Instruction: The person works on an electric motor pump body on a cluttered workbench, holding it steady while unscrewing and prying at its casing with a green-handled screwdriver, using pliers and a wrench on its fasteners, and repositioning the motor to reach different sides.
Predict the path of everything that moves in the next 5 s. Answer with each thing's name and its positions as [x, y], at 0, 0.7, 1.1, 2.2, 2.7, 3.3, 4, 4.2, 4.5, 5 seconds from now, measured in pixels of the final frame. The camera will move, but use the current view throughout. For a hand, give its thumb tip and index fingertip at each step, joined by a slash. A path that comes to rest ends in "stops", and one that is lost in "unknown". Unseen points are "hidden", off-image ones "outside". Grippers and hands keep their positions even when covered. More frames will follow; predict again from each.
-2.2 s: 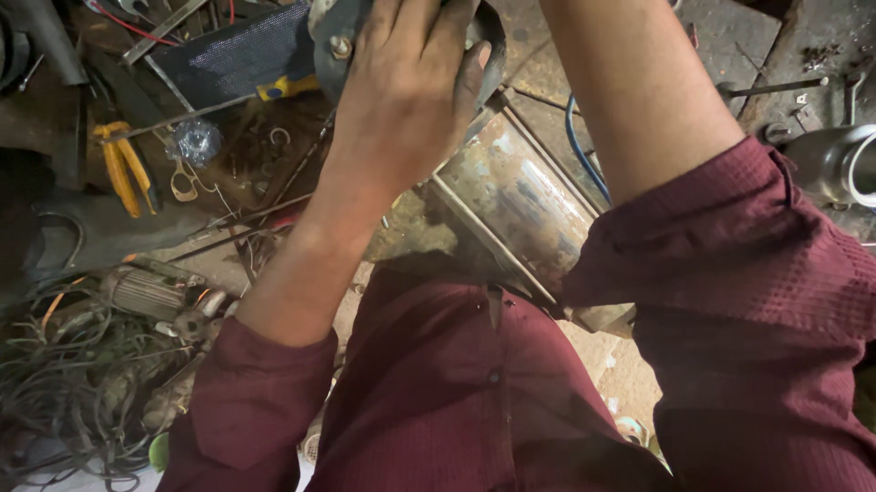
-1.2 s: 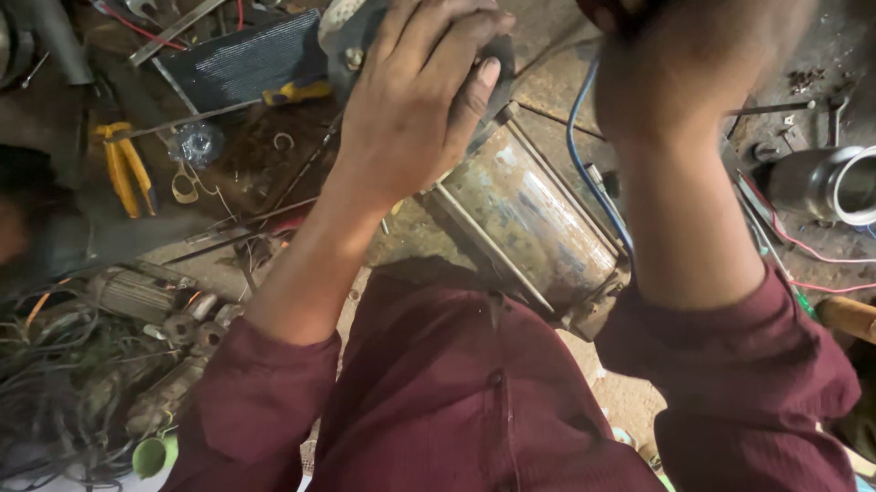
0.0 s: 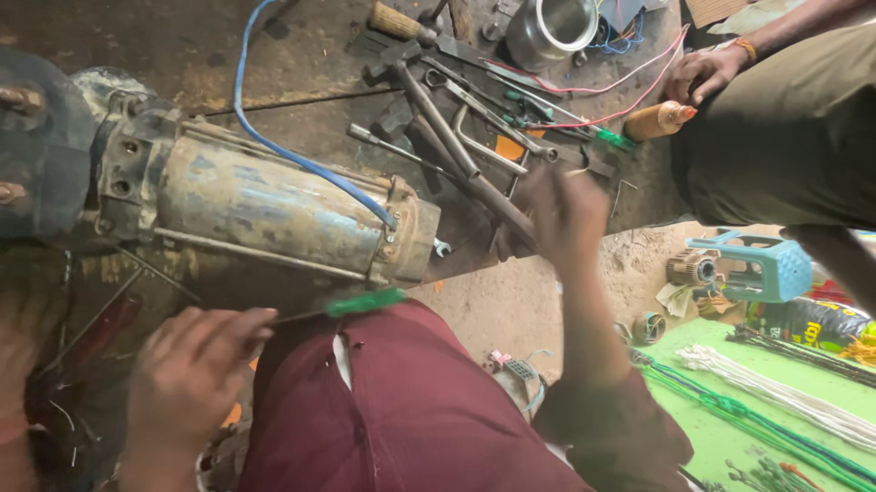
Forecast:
green-handled screwdriver: [335, 309] [253, 279] [255, 280] hidden [231, 264] stops
green-handled scissors: hidden hidden hidden [460, 296] [478, 258] [362, 91] [126, 43] [91, 62] [43, 83] [75, 77]
left hand: [245, 351]/[262, 313] [202, 326]/[191, 318] [206, 324]/[199, 318] [188, 303]/[182, 271] [189, 293]/[191, 267] [204, 267]/[180, 243] [167, 185]/[152, 194] [171, 174]/[159, 181] [170, 166]/[152, 165] [182, 187]/[160, 196]
right hand: [524, 194]/[529, 192] [573, 124]/[584, 114] [620, 134]/[619, 125] [500, 290]/[487, 281] [539, 260]/[511, 242] outside/[422, 62] outside outside/[113, 22] outside/[62, 86] [19, 44]/[111, 88]

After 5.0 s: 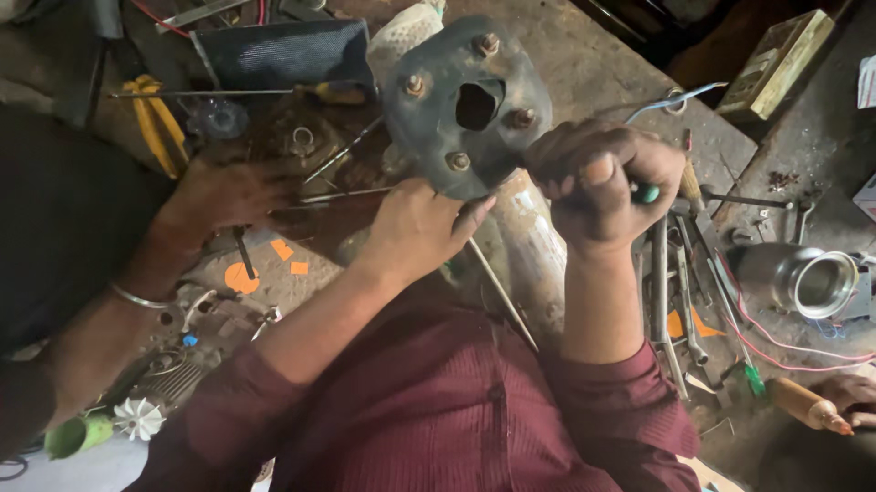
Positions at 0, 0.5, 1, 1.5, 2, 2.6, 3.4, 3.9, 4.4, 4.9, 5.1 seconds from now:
green-handled scissors: [589, 178] [570, 146] [595, 155] [594, 145] [606, 193] [637, 186] [611, 158] [594, 175] [591, 180] [713, 129] [773, 126]
left hand: [487, 209]/[464, 198] [506, 174]/[522, 148] [508, 149]/[534, 108] [496, 152]/[518, 129] [514, 247]/[515, 212] [529, 244]/[526, 214] [510, 196]/[502, 169] [516, 175]/[512, 152] [519, 175]/[500, 148] [514, 196]/[496, 167] [515, 195]/[497, 167]
right hand: [607, 161]/[581, 181] [705, 133]/[634, 125] [650, 163]/[615, 113] [604, 149]/[596, 170] [661, 261]/[633, 255] [808, 241]/[729, 228] [747, 155]/[691, 153] [711, 190]/[658, 162] [671, 215]/[625, 206] [871, 118]/[780, 134] outside/[858, 124]

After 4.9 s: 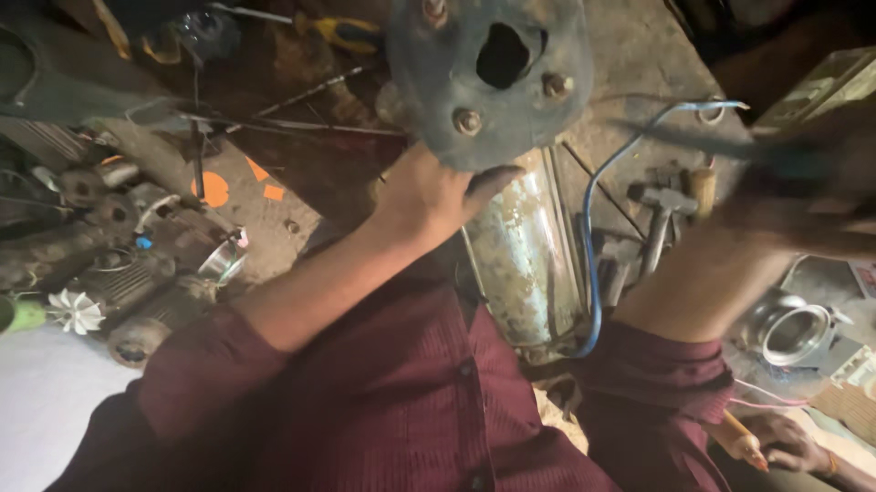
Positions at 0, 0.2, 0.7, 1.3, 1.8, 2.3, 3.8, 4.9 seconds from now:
green-handled scissors: [760, 157] [822, 169] [654, 165] [640, 185] [639, 157] [664, 148] [615, 425] [744, 297]
left hand: [516, 178]/[505, 139] [518, 177]/[506, 140] [533, 164]/[523, 128] [527, 154]/[521, 119] [523, 151]/[514, 126] [524, 155]/[508, 135] [406, 219]/[414, 202] [436, 207]/[444, 188]
right hand: outside/[834, 181] outside [849, 190]/[777, 160] [784, 221]/[743, 184] [765, 174]/[751, 172] [803, 167]/[769, 169] outside/[738, 487] outside/[866, 331]

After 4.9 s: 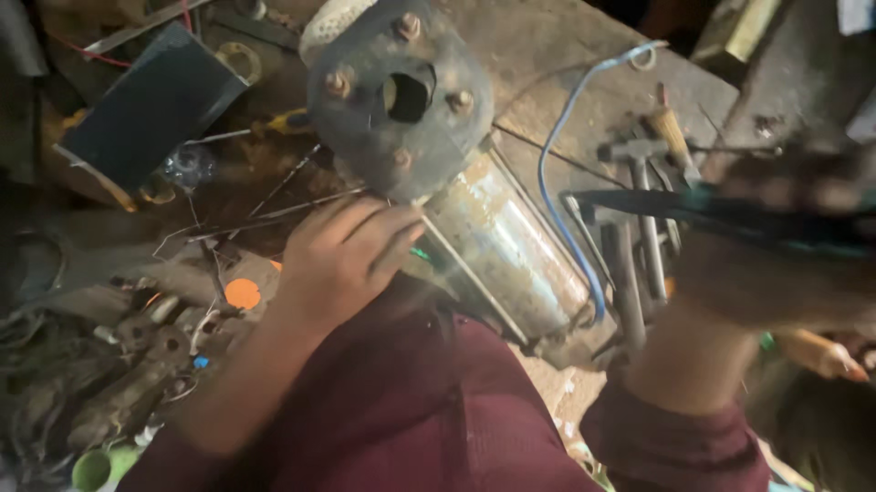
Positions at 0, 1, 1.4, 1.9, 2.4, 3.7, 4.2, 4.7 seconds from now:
green-handled screwdriver: [418, 253] [418, 253] [408, 290] [521, 333] [496, 251] [489, 153] [516, 179] [513, 173]
green-handled scissors: [705, 208] [589, 169] [587, 183] [584, 200] [581, 217] stops
metal-handled hammer: [645, 198] [645, 198] [645, 198] [645, 198] [650, 215] [693, 360] [673, 379] [677, 356]
left hand: [412, 232]/[412, 214] [392, 274]/[409, 258] [383, 284]/[405, 270] [523, 354]/[530, 325] [556, 274]/[545, 260] [471, 182]/[485, 146] [503, 196]/[522, 166] [508, 193]/[527, 155]
right hand: outside/[838, 196] [604, 167]/[612, 154] [636, 203]/[644, 180] [707, 384]/[716, 322] [661, 252]/[683, 228] [640, 414]/[687, 378] [620, 423]/[663, 384] [622, 407]/[668, 371]

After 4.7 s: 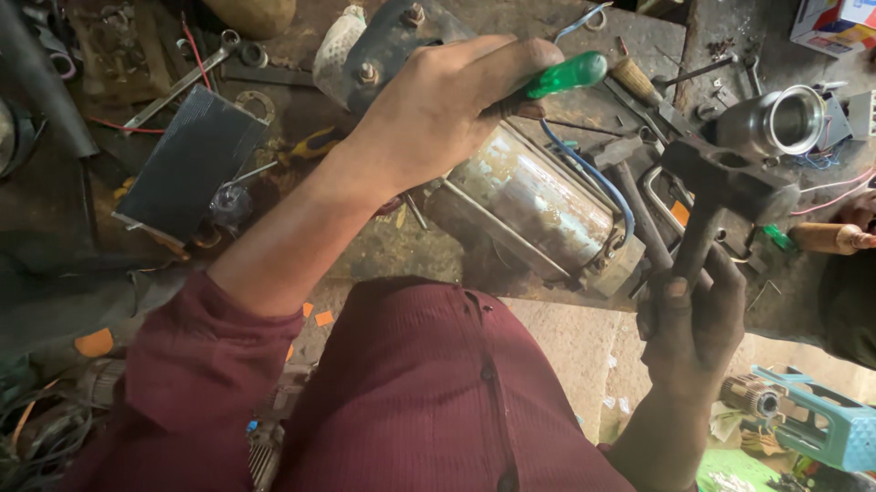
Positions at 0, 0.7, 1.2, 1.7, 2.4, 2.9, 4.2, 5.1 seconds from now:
green-handled screwdriver: [537, 86] [552, 84] [559, 75] [557, 72] [460, 228] [499, 263] [495, 227] [417, 232]
metal-handled hammer: [708, 219] [750, 106] [782, 101] [762, 90] [682, 185] [664, 202] stops
left hand: [535, 106]/[549, 56] [534, 90]/[577, 55] [533, 93]/[576, 39] [523, 94]/[572, 45] [490, 214]/[505, 196] [499, 253]/[507, 239] [458, 182]/[472, 141] [442, 180]/[443, 160]
right hand: [675, 282]/[704, 246] [796, 238]/[825, 160] [788, 228]/[823, 168] [792, 229]/[812, 166] [683, 211]/[696, 186] [518, 368]/[521, 283] [496, 308]/[473, 262] [367, 316]/[378, 279]

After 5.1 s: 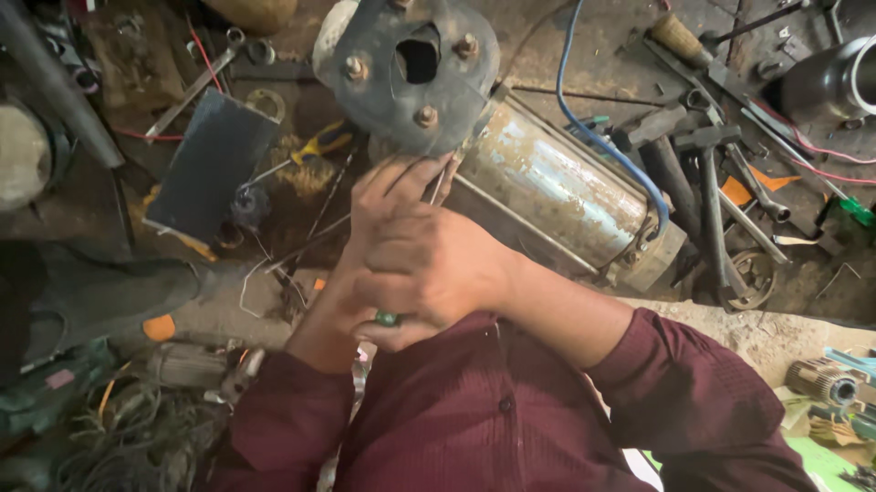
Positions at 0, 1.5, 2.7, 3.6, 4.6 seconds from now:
green-handled screwdriver: [418, 239] [436, 245] [494, 246] [441, 249] [388, 241]
left hand: [448, 177]/[446, 157] [459, 171]/[457, 150] [475, 178]/[474, 149] [459, 192]/[453, 168] [431, 192]/[428, 161]
right hand: [367, 331]/[376, 292] [382, 330]/[404, 303] [468, 343]/[469, 304] [405, 337]/[411, 315] [329, 313]/[341, 284]

